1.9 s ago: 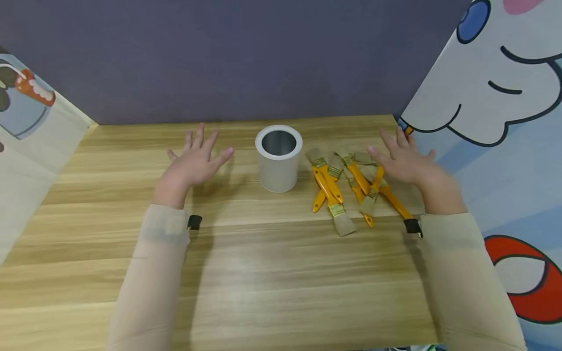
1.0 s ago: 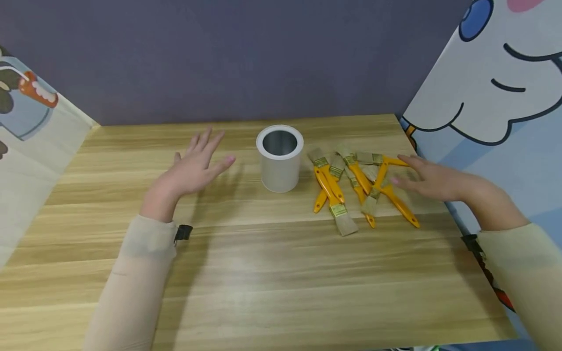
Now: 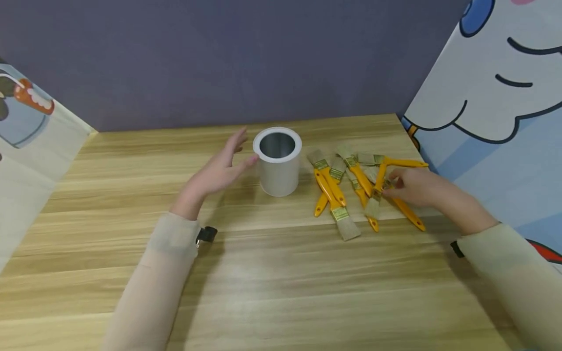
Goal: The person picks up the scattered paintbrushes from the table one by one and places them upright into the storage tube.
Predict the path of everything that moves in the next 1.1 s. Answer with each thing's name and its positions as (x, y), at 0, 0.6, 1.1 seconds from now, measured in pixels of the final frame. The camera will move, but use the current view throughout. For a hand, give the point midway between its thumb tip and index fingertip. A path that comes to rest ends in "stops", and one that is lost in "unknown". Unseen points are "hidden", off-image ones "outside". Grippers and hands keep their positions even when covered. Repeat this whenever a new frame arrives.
yellow-handled paintbrush: (401, 204) (399, 198) (404, 189)
right hand: (390, 188) (389, 186) (396, 177)

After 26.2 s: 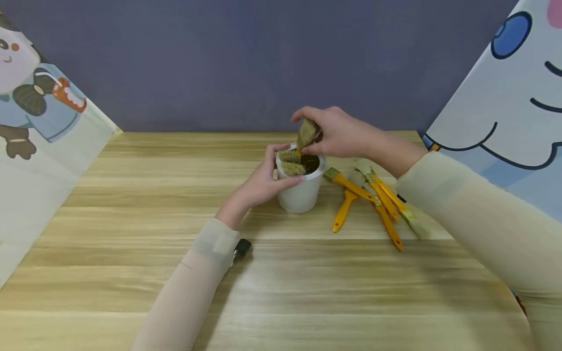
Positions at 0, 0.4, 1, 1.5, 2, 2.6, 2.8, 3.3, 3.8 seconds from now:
yellow-handled paintbrush: (304, 142) (302, 139) (294, 140) (293, 146) (291, 155) stops
right hand: (301, 136) (298, 135) (291, 137) (287, 141) (305, 132) (344, 138) (341, 149) (334, 167) (328, 175)

